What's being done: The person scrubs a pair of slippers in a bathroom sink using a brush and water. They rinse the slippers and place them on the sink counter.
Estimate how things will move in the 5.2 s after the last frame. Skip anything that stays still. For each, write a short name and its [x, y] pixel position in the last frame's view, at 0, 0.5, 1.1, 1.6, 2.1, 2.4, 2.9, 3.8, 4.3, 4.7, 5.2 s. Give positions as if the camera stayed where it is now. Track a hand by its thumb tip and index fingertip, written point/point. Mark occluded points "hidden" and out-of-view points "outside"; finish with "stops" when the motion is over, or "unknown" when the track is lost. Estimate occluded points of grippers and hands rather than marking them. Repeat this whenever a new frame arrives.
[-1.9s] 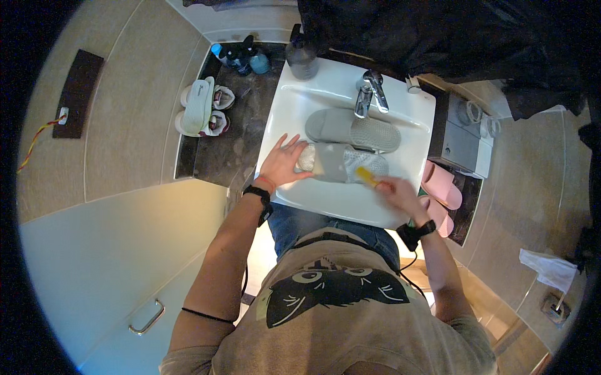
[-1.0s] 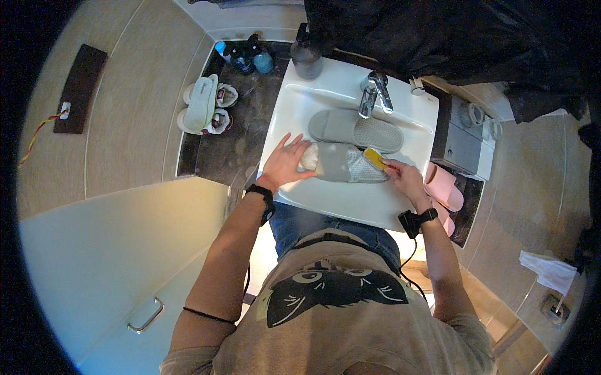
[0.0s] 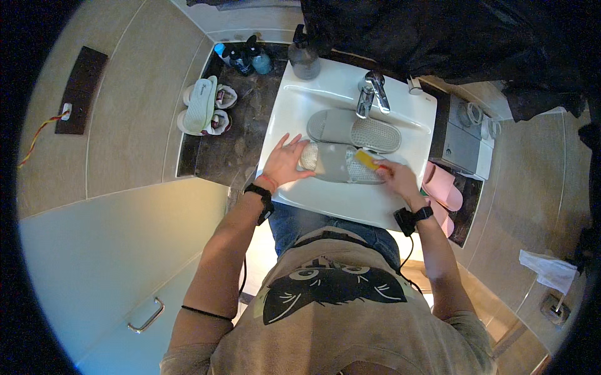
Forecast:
yellow scrub brush with red handle: [369, 161] [378, 160] [361, 162] [352, 155] [364, 168] [351, 172] [346, 168] [388, 174] [392, 168] [393, 177] [392, 167]
gray slipper: [341, 163] [343, 166] [317, 175] [295, 166] [326, 164] [320, 168] [322, 166] [350, 167] stops
left hand: [313, 174]/[308, 142] [340, 185]/[340, 148] [316, 172]/[329, 149] [311, 183]/[317, 183] [303, 187]/[306, 144] [295, 187]/[306, 146] [303, 184]/[307, 149] [327, 184]/[337, 151] stops
right hand: [377, 170]/[374, 161] [386, 170]/[384, 160] [372, 172]/[368, 162] [362, 164]/[358, 152] [375, 170]/[377, 169] [356, 173]/[359, 170] [350, 170]/[357, 165] [393, 176]/[400, 172] [404, 171]/[409, 167] [405, 180]/[409, 176] [402, 172]/[408, 171]

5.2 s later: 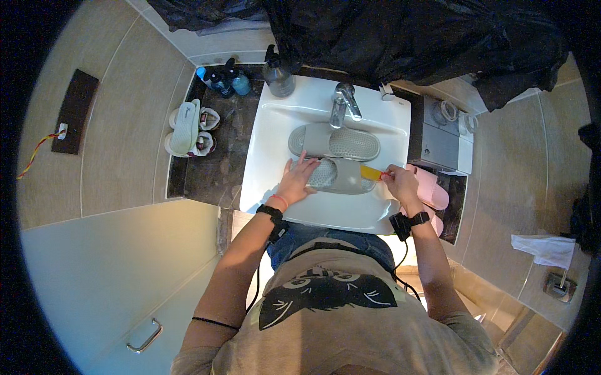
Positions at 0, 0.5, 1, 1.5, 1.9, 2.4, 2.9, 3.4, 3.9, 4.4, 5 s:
yellow scrub brush with red handle: [373, 173] [383, 181] [374, 170] [372, 173] [363, 171] [352, 172] [352, 169] [363, 161] [322, 175] [349, 166] [374, 158]
gray slipper: [333, 175] [332, 176] [332, 176] [335, 181] [331, 180] [330, 181] [326, 180] [323, 179] [320, 183] [323, 179] [316, 171]
left hand: [313, 192]/[318, 164] [314, 194]/[318, 165] [313, 194]/[318, 163] [323, 205]/[318, 169] [322, 204]/[313, 166] [317, 203]/[304, 174] [309, 191]/[308, 173] [300, 194]/[299, 179] [301, 195]/[296, 182] [303, 194]/[305, 176] [352, 171]/[346, 151]
right hand: [383, 176]/[389, 176] [392, 186]/[399, 185] [385, 178]/[390, 177] [379, 181]/[383, 182] [371, 177]/[376, 178] [365, 179]/[370, 178] [366, 178]/[372, 174] [372, 170]/[377, 168] [334, 183]/[340, 176] [362, 175]/[366, 172] [383, 168]/[388, 167]

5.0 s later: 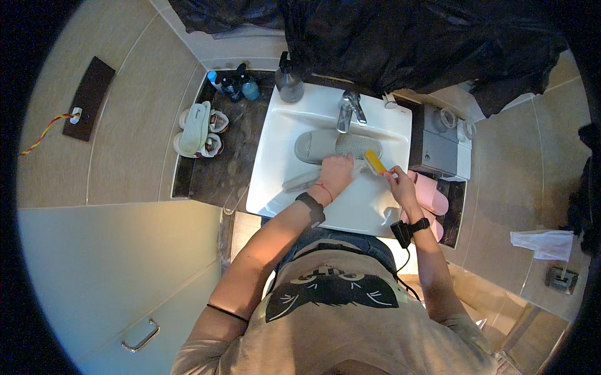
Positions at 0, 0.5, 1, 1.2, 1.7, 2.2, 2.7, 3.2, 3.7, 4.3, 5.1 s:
yellow scrub brush with red handle: [377, 164] [390, 146] [380, 142] [344, 157] [326, 178] [318, 190] [343, 171] [363, 167] [342, 172] [354, 171] [310, 156]
gray slipper: [321, 175] [351, 158] [346, 161] [328, 169] [315, 187] [321, 185] [319, 187] [321, 184] [323, 193] [327, 191] [264, 184]
left hand: [356, 176]/[350, 157] [354, 167]/[347, 153] [338, 173]/[328, 154] [335, 178]/[324, 142] [298, 198]/[293, 181] [304, 201]/[296, 185] [305, 200]/[297, 186] [305, 199]/[297, 185] [305, 195]/[301, 176] [307, 192]/[300, 171] [236, 187]/[230, 169]
right hand: [385, 173]/[390, 173] [400, 161]/[398, 162] [390, 156]/[388, 158] [358, 169]/[359, 165] [339, 186]/[344, 182] [332, 197]/[333, 191] [353, 179]/[356, 177] [370, 175]/[373, 176] [354, 182]/[358, 181] [363, 179]/[369, 178] [323, 161]/[322, 158]

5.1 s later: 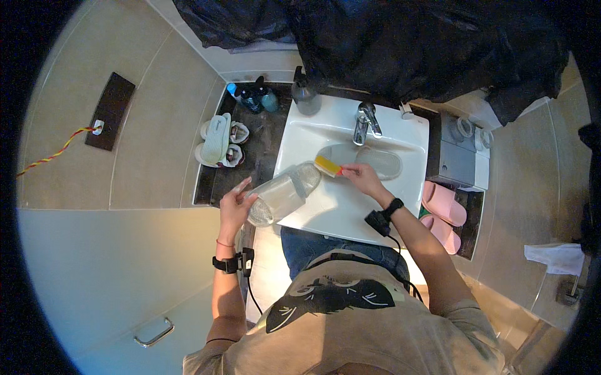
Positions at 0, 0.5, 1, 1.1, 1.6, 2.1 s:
yellow scrub brush with red handle: [330, 167] [377, 193] [339, 198] [328, 206] [371, 188] [375, 183]
gray slipper: [284, 194] [332, 167] [344, 158] stops
gray slipper: [360, 162] [403, 184] [369, 190] [355, 192] [350, 191] [350, 189]
left hand: [256, 197]/[250, 179] [304, 162]/[305, 151] [319, 164]/[321, 154] [310, 168]/[312, 161] [332, 216]/[329, 178] [331, 212]/[329, 175]
right hand: [342, 172]/[341, 169] [392, 198]/[389, 192] [353, 202]/[351, 200] [345, 206]/[342, 203] [383, 193]/[384, 188] [385, 188]/[388, 184]

